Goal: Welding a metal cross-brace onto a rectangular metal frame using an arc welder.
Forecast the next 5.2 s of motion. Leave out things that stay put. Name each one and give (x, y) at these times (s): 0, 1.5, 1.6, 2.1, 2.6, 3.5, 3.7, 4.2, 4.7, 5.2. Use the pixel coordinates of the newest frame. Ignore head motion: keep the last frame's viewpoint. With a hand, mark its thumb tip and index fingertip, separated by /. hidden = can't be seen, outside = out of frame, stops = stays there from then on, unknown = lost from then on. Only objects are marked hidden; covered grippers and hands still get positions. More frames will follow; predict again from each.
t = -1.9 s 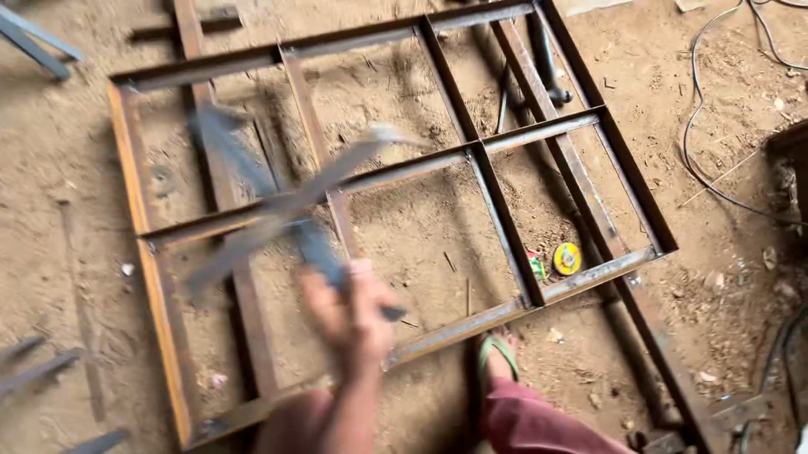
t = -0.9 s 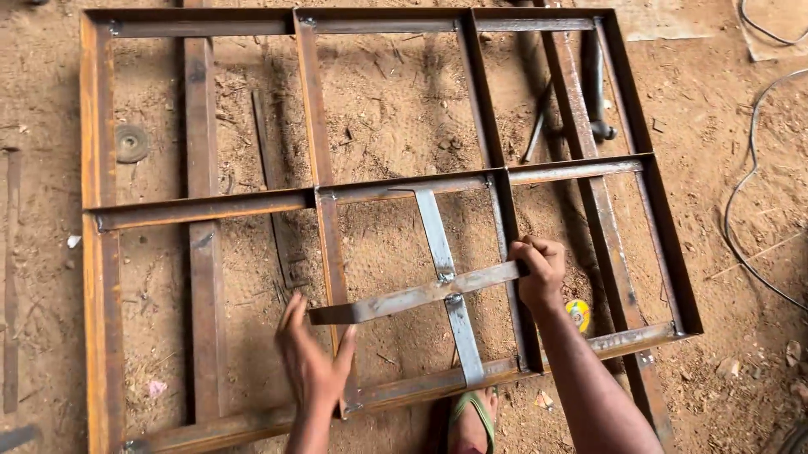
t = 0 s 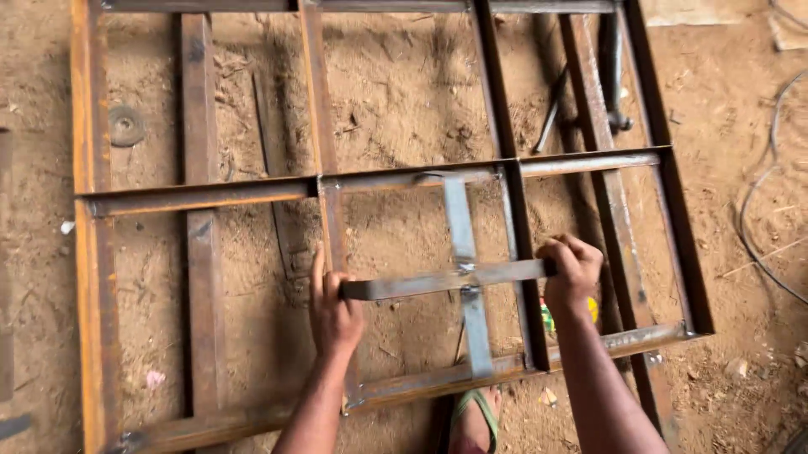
cross-shaped metal brace: (467, 277) (455, 270) (453, 269) (448, 271) (453, 265) stops
left hand: (346, 275)/(342, 273) (342, 277)/(339, 275) (342, 276)/(339, 275) (339, 275)/(336, 281) (345, 289)/(337, 267) (336, 288)/(331, 267) (337, 290)/(330, 266) (336, 288)/(327, 264) (345, 305)/(329, 272) (335, 288)/(327, 270)
right hand: (553, 241)/(545, 254) (531, 240)/(527, 254) (532, 241)/(528, 254) (531, 242)/(525, 254) (537, 233)/(528, 244) (538, 232)/(537, 249) (540, 228)/(537, 248) (547, 229)/(526, 244) (545, 231)/(525, 242) (539, 231)/(515, 235)

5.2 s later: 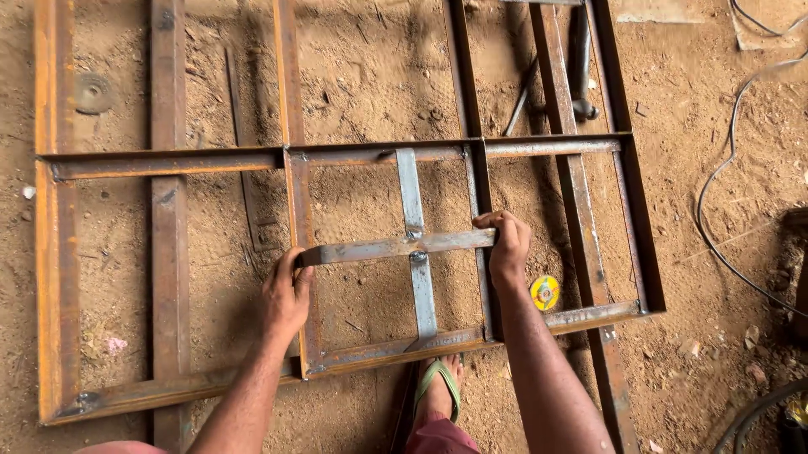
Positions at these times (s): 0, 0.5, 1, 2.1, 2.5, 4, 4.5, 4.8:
left hand: (308, 267)/(302, 251) (313, 268)/(302, 252) (312, 264)/(306, 245) (301, 267)/(299, 248) (298, 269)/(298, 252) (301, 276)/(292, 254) (439, 300)/(423, 206) (435, 314)/(415, 209)
right hand: (504, 215)/(483, 220) (505, 216)/(484, 226) (485, 251)/(488, 233) (491, 239)/(487, 244) (486, 243)/(487, 244) (487, 248)/(493, 246) (486, 250)/(493, 243) (514, 325)/(527, 316)

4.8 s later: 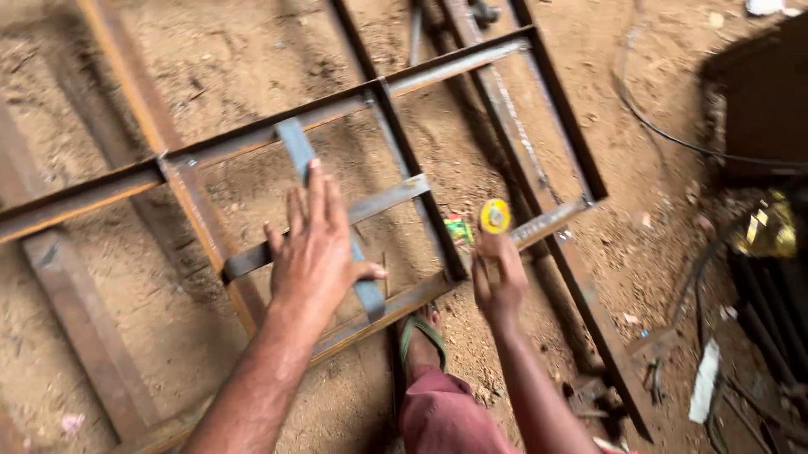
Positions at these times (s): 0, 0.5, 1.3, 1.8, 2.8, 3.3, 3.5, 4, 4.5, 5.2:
cross-shaped metal brace: (331, 222) (301, 202) (309, 235) (313, 229) (253, 192) (299, 232) (315, 234) (322, 224) stops
red-handled welding electrode holder: hidden outside outside outside outside outside outside outside (505, 387) (488, 358)
left hand: (384, 277)/(326, 174) (339, 239)/(299, 208) (357, 281)/(293, 195) (347, 287)/(288, 201) (289, 234)/(270, 227) (334, 278)/(284, 204) (351, 285)/(291, 200) (366, 296)/(302, 198) (368, 289)/(298, 192) (371, 292)/(301, 195)
right hand: (474, 255)/(483, 242) outside outside outside outside outside unknown

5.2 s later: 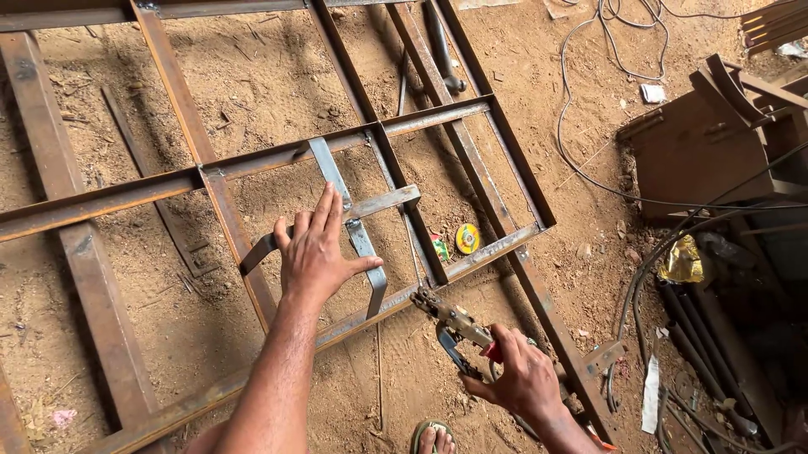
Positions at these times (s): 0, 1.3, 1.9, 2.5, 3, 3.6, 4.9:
red-handled welding electrode holder: (472, 334) (471, 331) (463, 330) (460, 328) (456, 329) stops

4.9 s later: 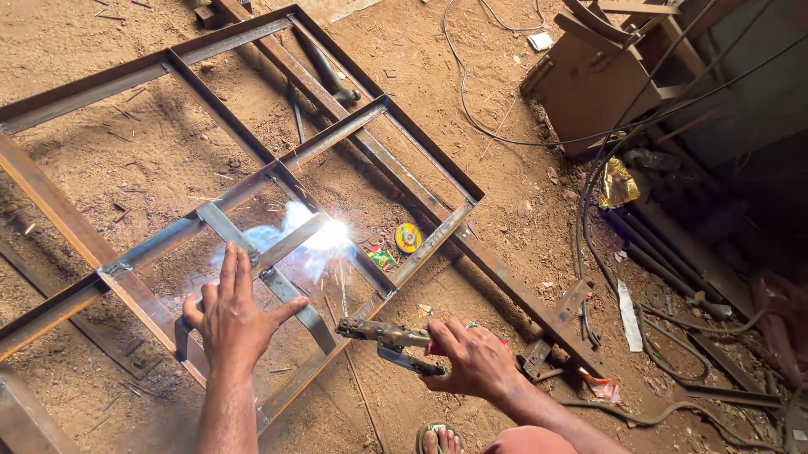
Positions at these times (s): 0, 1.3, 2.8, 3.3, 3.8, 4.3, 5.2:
red-handled welding electrode holder: (404, 337) (404, 334) (401, 325) (499, 362) (622, 369) (447, 370) (406, 348)
right hand: (425, 379)/(430, 325) (426, 378)/(431, 323) (419, 373)/(429, 317) (484, 407)/(505, 354) (606, 390)/(601, 386) (470, 384)/(467, 359) (433, 362)/(429, 331)

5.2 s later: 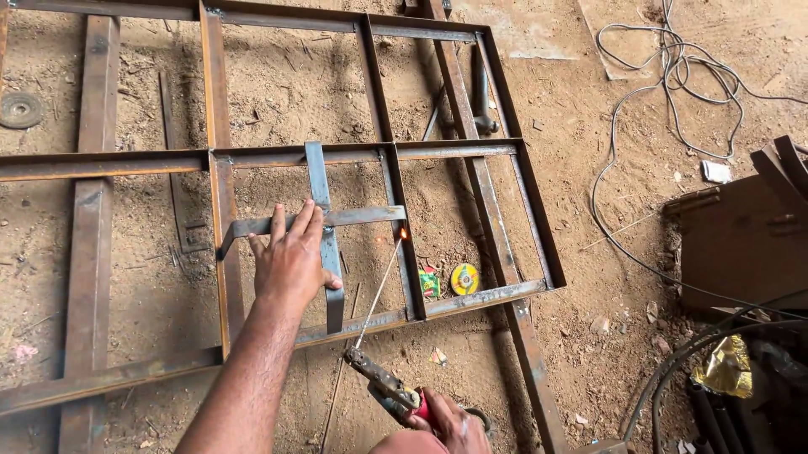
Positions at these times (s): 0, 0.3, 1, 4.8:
left hand: (342, 290)/(316, 207) (342, 289)/(317, 208) (345, 289)/(318, 208) (218, 242)/(204, 222)

